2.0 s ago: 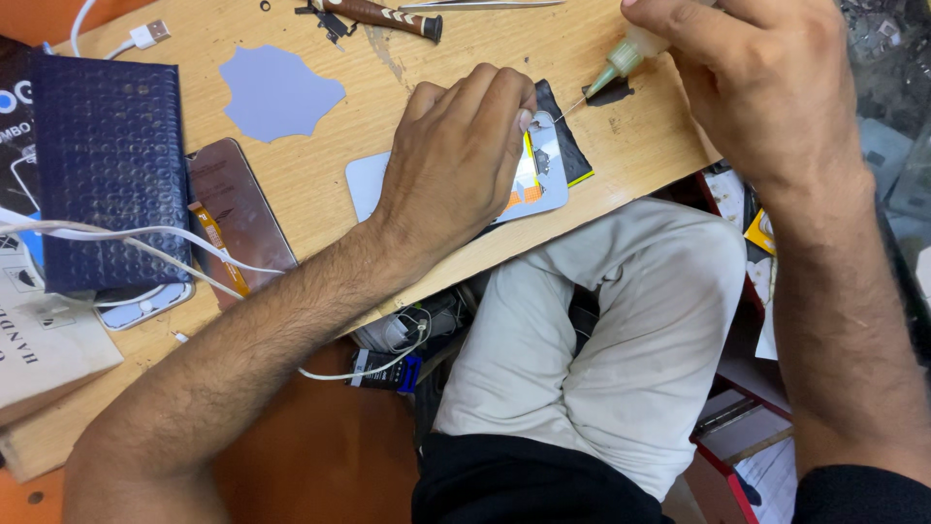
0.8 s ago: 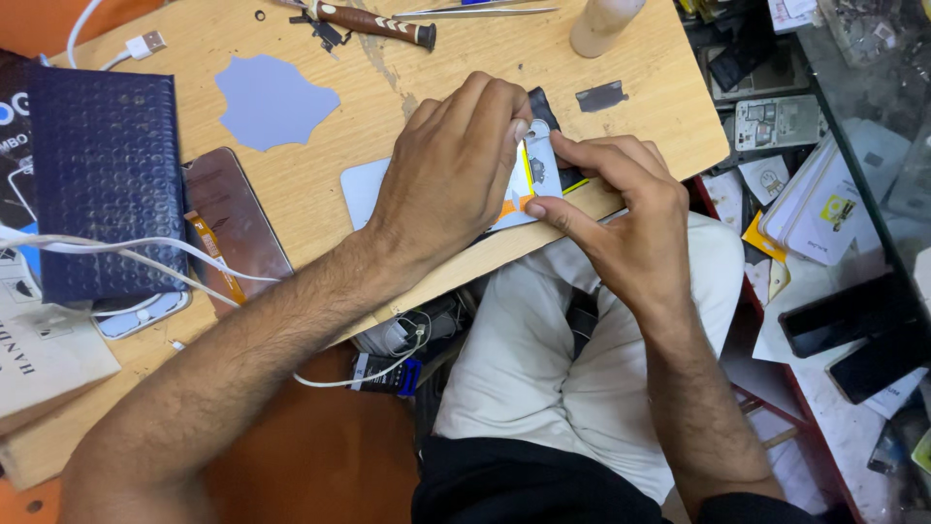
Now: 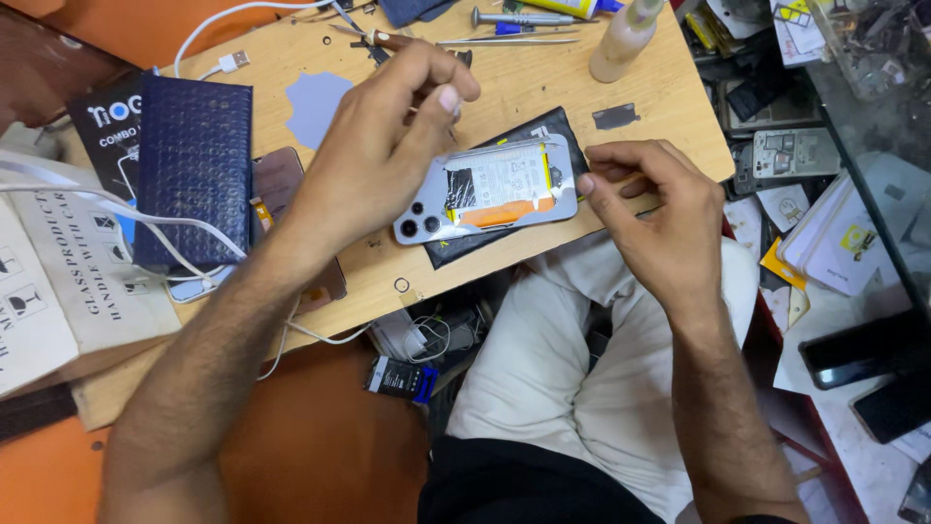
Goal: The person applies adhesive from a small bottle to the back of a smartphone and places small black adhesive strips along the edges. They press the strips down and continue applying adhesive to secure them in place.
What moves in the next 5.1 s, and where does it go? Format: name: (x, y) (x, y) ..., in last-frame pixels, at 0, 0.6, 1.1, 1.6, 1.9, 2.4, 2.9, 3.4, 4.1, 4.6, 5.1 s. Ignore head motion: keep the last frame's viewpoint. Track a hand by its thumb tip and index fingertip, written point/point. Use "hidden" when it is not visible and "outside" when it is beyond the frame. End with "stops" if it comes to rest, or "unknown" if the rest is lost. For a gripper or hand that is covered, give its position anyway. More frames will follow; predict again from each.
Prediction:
light blue smartphone with broken back: (487, 189) (480, 188) (522, 189) (531, 189) (535, 188) (535, 177) (537, 180) (537, 183) (538, 189) (537, 184) (534, 177)
small flat black blade: (615, 115) (589, 129) (587, 149) (583, 146) (584, 146) (581, 144) (577, 140) (576, 141) (579, 146) (581, 139) (579, 150)
left hand: (450, 95)/(459, 93) (476, 235)/(457, 157) (532, 172)/(531, 127) (560, 148)/(550, 130) (562, 164)/(550, 121) (536, 236)/(524, 140) (532, 234)/(529, 139) (537, 234)/(532, 143) (537, 238)/(534, 145) (532, 222)/(528, 146) (540, 229)/(527, 130)
right hand: (589, 182)/(601, 149) (598, 133)/(608, 113) (588, 165)/(603, 139) (586, 160)/(599, 139) (587, 157)/(600, 139) (582, 159)/(593, 143) (581, 153)/(590, 139) (581, 152)/(589, 138) (585, 153)/(595, 143) (586, 146)/(590, 134) (589, 149)/(587, 133)

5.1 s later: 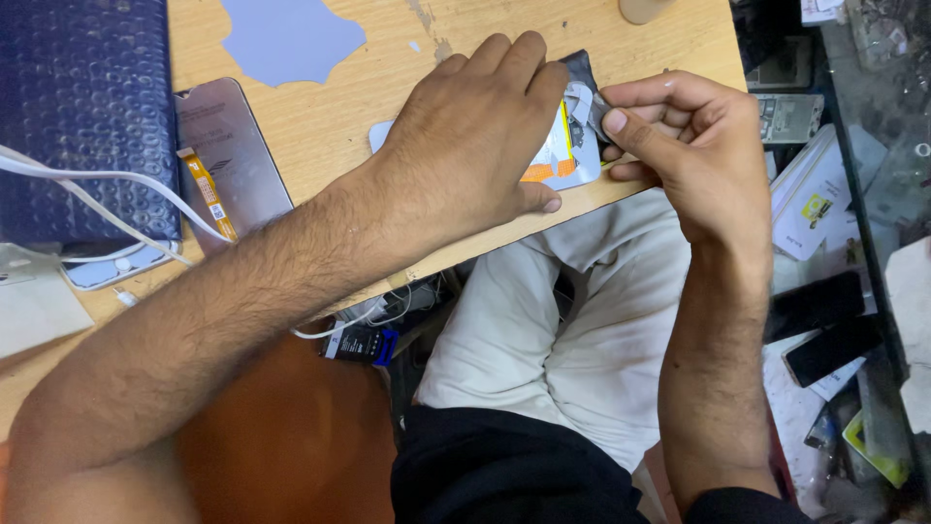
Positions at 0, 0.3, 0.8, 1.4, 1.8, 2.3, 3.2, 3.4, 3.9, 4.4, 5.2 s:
light blue smartphone with broken back: (553, 146) (558, 154) (535, 166) (507, 160) (512, 156) (488, 147) (488, 147) (488, 147) (473, 141) (460, 148) (470, 148)
small flat black blade: (599, 114) (604, 109) (628, 84) (630, 86) (636, 83) (638, 79) (634, 77) (632, 73) (549, 81) (523, 77) (527, 69)
back glass shard with black adhesive strip: (579, 100) (586, 101) (574, 106) (552, 80) (534, 88) (436, 66) (375, 30) (366, 23) (429, 34) (425, 28) (444, 88)
left hand: (549, 206)/(545, 84) (580, 155)/(592, 67) (587, 149)/(577, 88) (563, 78)/(537, 42) (551, 100)/(541, 78) (429, 5)/outside (324, 17)/(327, 8) (318, 28)/(315, 10) (448, 70)/(435, 34) (439, 66)/(432, 23) (455, 98)/(455, 59)
right hand: (612, 113)/(609, 93) (615, 111)/(615, 87) (641, 93)/(650, 69) (638, 95)/(662, 60) (644, 97)/(637, 86) (645, 94)/(638, 92) (638, 96)/(635, 90) (635, 92)/(635, 85) (531, 136)/(549, 100) (479, 154)/(515, 73) (487, 146)/(520, 67)

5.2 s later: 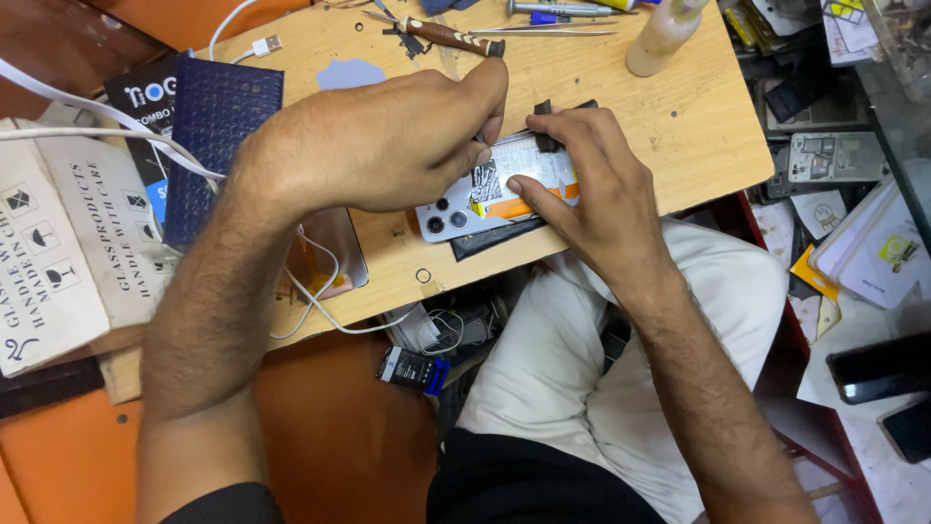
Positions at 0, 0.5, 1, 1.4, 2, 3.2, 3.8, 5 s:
small squeeze bottle with nozzle: (663, 35) (663, 35) (663, 35) (663, 35) (663, 35) (663, 35) (663, 35) (677, 224)
light blue smartphone with broken back: (499, 186) (494, 186) (521, 179) (565, 159) (578, 160) (577, 167) (572, 158) (575, 153)
small flat black blade: (544, 124) (545, 124) (675, 123) (622, 139) (609, 130) (598, 130) hidden (626, 132)
back glass shard with black adhesive strip: (482, 141) (458, 108) (438, 96) (423, 87) stops
left hand: (478, 146)/(480, 117) (474, 118)/(464, 91) (537, 140)/(540, 96) (552, 204)/(527, 131) (567, 202)/(536, 132) (562, 206)/(539, 135) (560, 196)/(533, 126) (556, 209)/(544, 120)
right hand: (514, 185)/(537, 122) (514, 183)/(534, 118) (670, 141)/(674, 123) (626, 151)/(642, 127) (615, 140)/(621, 117) (606, 140)/(609, 123) (689, 50)/(742, 8) (652, 230)/(688, 198)

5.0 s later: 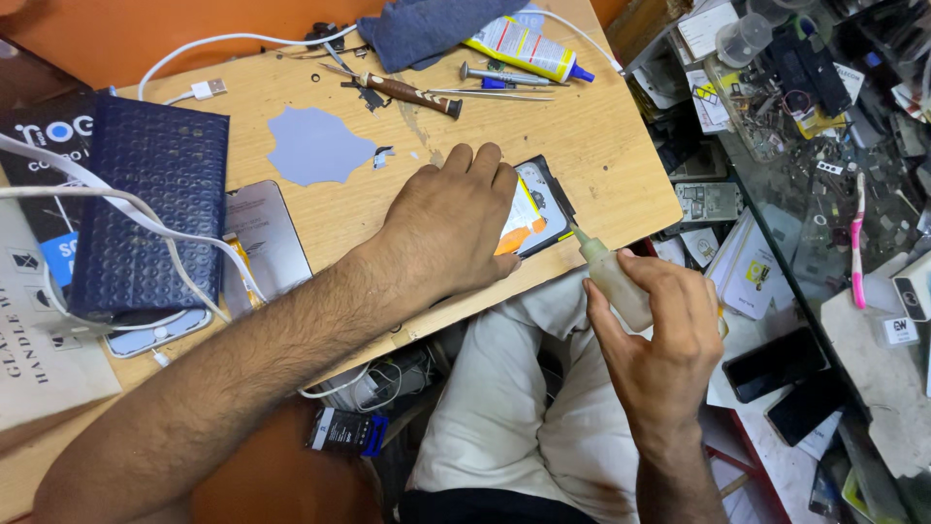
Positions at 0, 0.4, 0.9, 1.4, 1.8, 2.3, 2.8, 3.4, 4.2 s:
small squeeze bottle with nozzle: (617, 282) (610, 276) (613, 278) (660, 189) (617, 97) (603, 119) stops
right hand: (593, 287)/(625, 261) (588, 278)/(617, 248) (589, 280)/(622, 254) (652, 190)/(705, 165) (591, 109)/(653, 65) (560, 199)/(572, 194) (558, 198)/(569, 192) (559, 193)/(569, 187) (560, 193)/(565, 194)

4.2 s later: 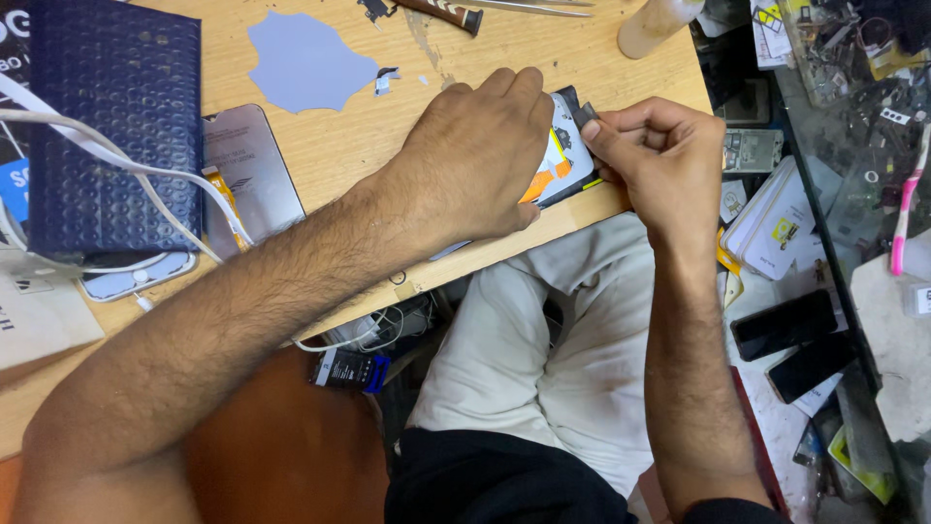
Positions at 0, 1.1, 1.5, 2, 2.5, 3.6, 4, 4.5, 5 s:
light blue smartphone with broken back: (553, 160) (551, 159) (551, 161) (547, 161) (491, 165) (456, 164) (449, 160) (491, 171) (523, 180)
small flat black blade: (586, 118) (584, 116) (584, 124) (586, 133) (585, 154) (628, 173) stops
small pale blue glass shard: hidden hidden hidden hidden hidden hidden hidden (594, 165) (607, 117)
left hand: (520, 208)/(516, 125) (515, 204)/(513, 120) (512, 205)/(514, 115) (506, 210)/(536, 104) (579, 184)/(578, 143) (585, 198)/(578, 150) (583, 184)/(582, 150) (590, 170)/(588, 152) (599, 118)/(588, 106)
right hand: (590, 123)/(595, 125) (588, 126)/(596, 104) (594, 135)/(586, 114) (600, 150)/(596, 129) (604, 162)/(598, 147) (582, 195)/(615, 145) (582, 193)/(612, 147) (589, 186)/(616, 145) (592, 188)/(617, 151)

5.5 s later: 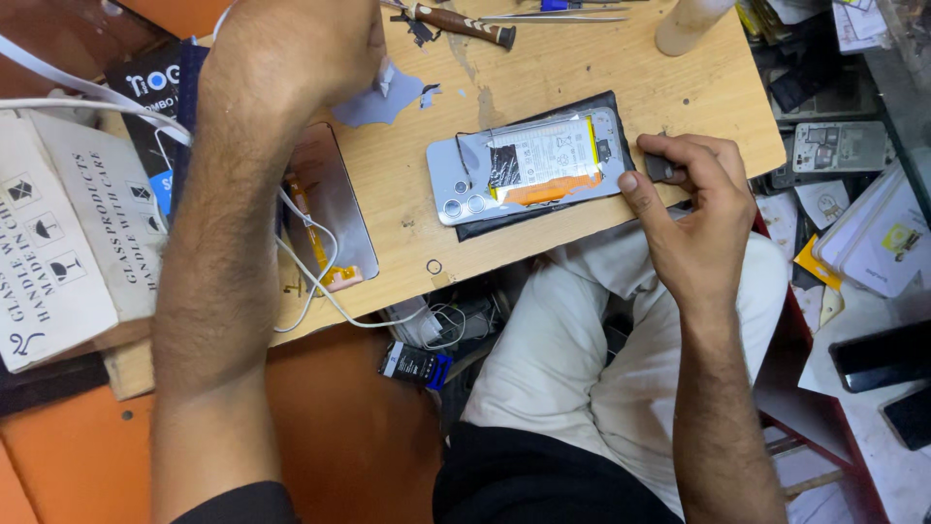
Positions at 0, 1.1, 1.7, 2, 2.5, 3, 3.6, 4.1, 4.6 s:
light blue smartphone with broken back: (525, 166) (545, 168) (551, 178) (560, 176) (562, 178) (561, 177) (574, 175) (582, 161) (581, 163)
small flat black blade: (663, 167) (639, 135) (630, 135) (629, 133) (623, 134) (628, 130) (626, 137) (621, 145) (617, 157)
left hand: (366, 58)/(357, 34) (545, 166)/(528, 111) (531, 140)/(533, 105) (539, 166)/(548, 113) (532, 167)/(536, 117) (531, 155)/(540, 120) (527, 162)/(536, 121) (567, 208)/(545, 121) (558, 208)/(553, 112)
right hand: (625, 179)/(648, 145) (646, 153)/(663, 114) (638, 145)/(651, 125) (640, 144)/(650, 126) (632, 143)/(640, 132) (636, 136)/(646, 122) (640, 143)/(636, 124) (640, 144)/(629, 131) (636, 162)/(626, 148)

